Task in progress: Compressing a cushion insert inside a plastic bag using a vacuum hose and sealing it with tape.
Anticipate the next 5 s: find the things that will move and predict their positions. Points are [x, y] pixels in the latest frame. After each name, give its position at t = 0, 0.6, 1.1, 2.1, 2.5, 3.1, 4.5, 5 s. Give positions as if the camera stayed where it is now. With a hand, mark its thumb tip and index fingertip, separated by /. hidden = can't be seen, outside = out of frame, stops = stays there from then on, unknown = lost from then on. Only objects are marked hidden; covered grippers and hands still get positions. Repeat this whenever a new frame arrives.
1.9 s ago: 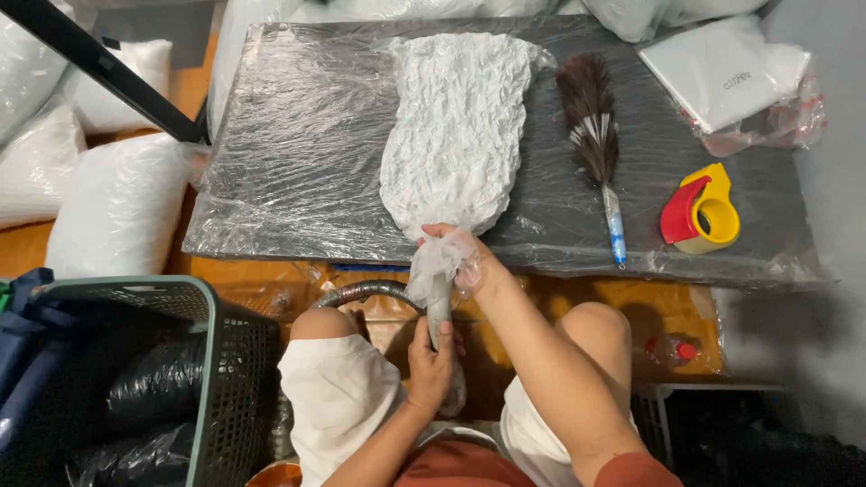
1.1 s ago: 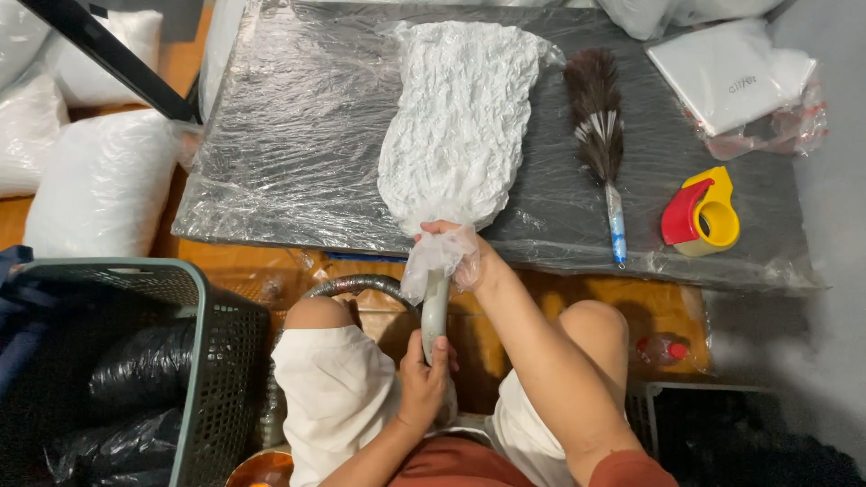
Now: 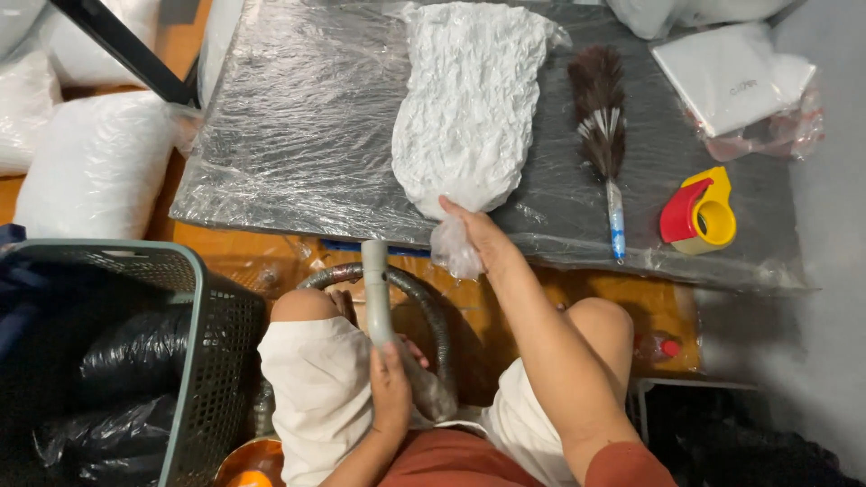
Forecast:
white cushion insert in clear plastic bag: [468, 111] [472, 132] [467, 124] [452, 169] [447, 177] [458, 145] [479, 147] [496, 98]
vacuum hose with grey nozzle: [380, 322] [420, 314] [390, 270] [409, 254] stops
left hand: [389, 344]/[406, 338] [430, 320]/[430, 324] [503, 290]/[497, 288] outside outside outside [442, 189]/[439, 196] [527, 194]/[512, 133]
right hand: [446, 201]/[442, 224] [466, 247]/[475, 250] [466, 240]/[475, 244] [485, 247]/[499, 243] [483, 246]/[501, 239] [478, 243]/[494, 240] [500, 259]/[507, 265] [495, 265]/[506, 275]

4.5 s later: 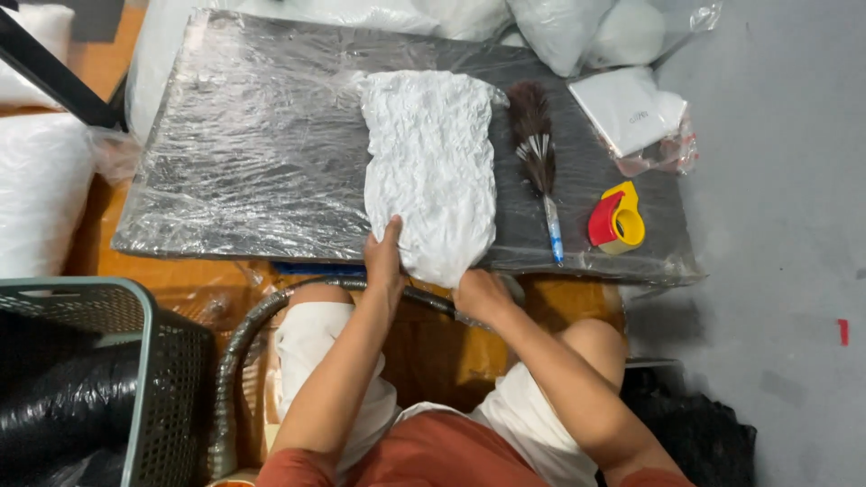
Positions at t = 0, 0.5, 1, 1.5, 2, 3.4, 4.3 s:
white cushion insert in clear plastic bag: [430, 176] [450, 131] [453, 167] [461, 178] [468, 188] [425, 163] [423, 180]
left hand: [395, 219]/[388, 223] [487, 228]/[473, 172] [502, 248]/[511, 216] [525, 279]/[516, 227] [439, 229]/[417, 219] [470, 265]/[483, 217] [430, 293]/[432, 289]
right hand: [458, 287]/[461, 291] [451, 292]/[460, 300] [491, 316]/[499, 324] [457, 317]/[468, 326] [466, 322]/[475, 329] [433, 299]/[437, 303] [436, 293]/[458, 277]

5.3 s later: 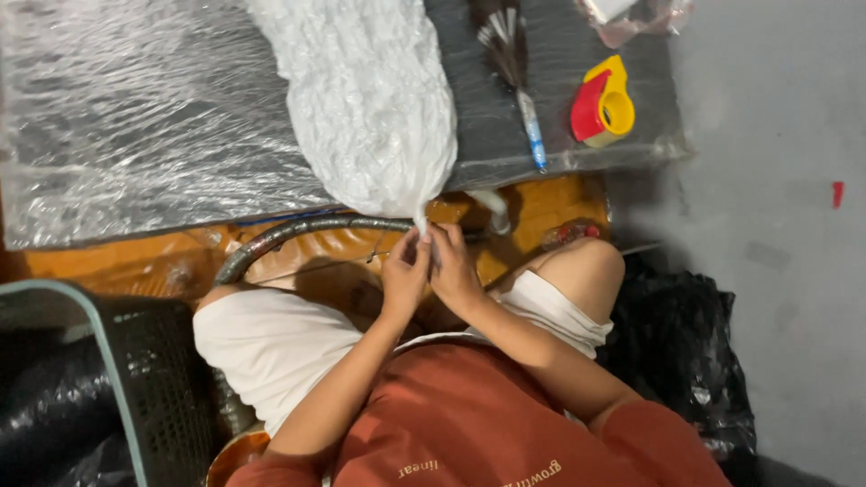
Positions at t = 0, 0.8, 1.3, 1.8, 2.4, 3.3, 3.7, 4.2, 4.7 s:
white cushion insert in clear plastic bag: [368, 101] [364, 100] [366, 109] [365, 124] [363, 132] [363, 136] stops
red and yellow tape dispenser: [602, 104] [602, 104] [599, 104] [577, 130] [489, 232] [455, 229] [455, 228] [462, 227] [455, 232]
left hand: [428, 240]/[418, 231] [410, 238]/[416, 236] [412, 239]/[420, 233] [408, 234]/[417, 232] [406, 232]/[412, 228] [399, 227]/[413, 222] [399, 231]/[415, 223] [394, 233]/[415, 228] [384, 231]/[408, 229]
right hand: [429, 250]/[423, 229] [468, 221]/[463, 213] [570, 119]/[598, 115] [597, 148]/[597, 148] [526, 218]/[519, 233] [477, 230]/[475, 229] [478, 230]/[475, 228] [492, 226]/[480, 219] [485, 235]/[476, 229]

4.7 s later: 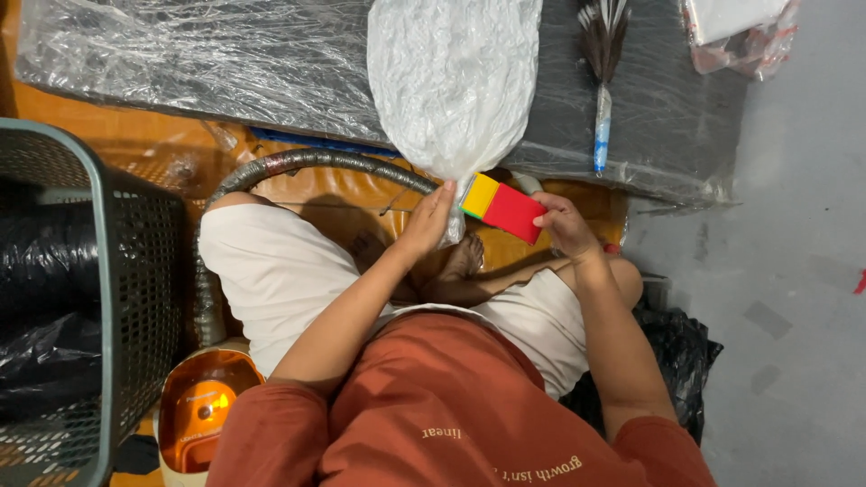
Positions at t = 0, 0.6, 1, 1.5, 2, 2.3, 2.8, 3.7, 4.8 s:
red and yellow tape dispenser: [505, 208] [505, 206] [512, 211] [549, 236] [559, 248] [552, 248] [525, 243] [687, 159] [662, 117]
left hand: [445, 181]/[462, 189] [462, 185]/[462, 207] [461, 185]/[458, 208] [458, 187]/[455, 211] [460, 190]/[459, 211] [461, 191]/[457, 213] [468, 190]/[459, 212] [462, 187]/[460, 210] [458, 185]/[460, 204]
right hand: [534, 221]/[527, 213] [528, 209]/[528, 219] [532, 215]/[538, 220] [564, 238]/[572, 242] [573, 255]/[582, 258] [563, 258]/[574, 259] [526, 252]/[545, 257] [703, 165]/[692, 187] [498, 219]/[494, 211]

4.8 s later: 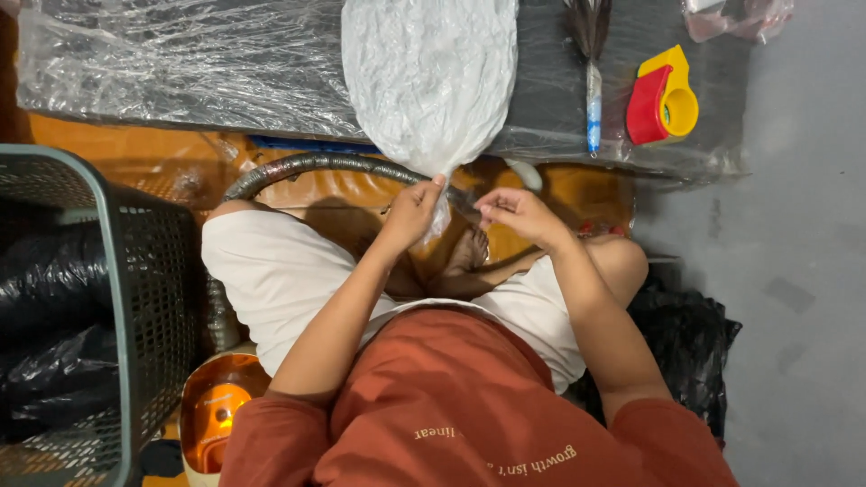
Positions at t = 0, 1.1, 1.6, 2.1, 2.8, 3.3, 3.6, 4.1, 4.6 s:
strip of clear tape: [461, 202] [415, 188] [461, 179] [454, 183] [443, 189] [466, 194] [464, 199] stops
left hand: [439, 182]/[445, 201] [428, 176]/[453, 194] [433, 182]/[453, 195] [441, 200]/[450, 211] [438, 192]/[447, 191] [450, 197]/[455, 198] [452, 188]/[452, 203] [454, 199]/[452, 206] [457, 203]/[454, 205]
right hand: [484, 213]/[479, 205] [422, 178]/[423, 184] [479, 166]/[489, 182] [391, 178]/[395, 166] [448, 191]/[453, 188] [486, 204]/[486, 205] [485, 207]/[482, 208] [500, 193]/[497, 178] [472, 213]/[471, 199]

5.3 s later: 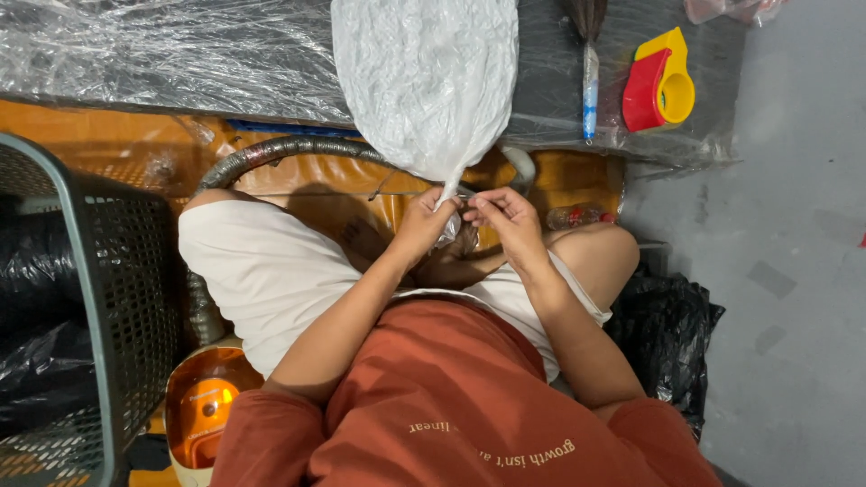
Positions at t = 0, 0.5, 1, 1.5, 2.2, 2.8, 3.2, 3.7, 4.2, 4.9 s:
right hand: [480, 201]/[478, 196] [477, 204]/[476, 200] [486, 186]/[481, 193] [536, 184]/[538, 188] [470, 198]/[464, 185] [464, 204]/[459, 194] [475, 199]/[475, 206] [485, 181]/[475, 208] [478, 194]/[477, 198] [465, 186]/[463, 216]

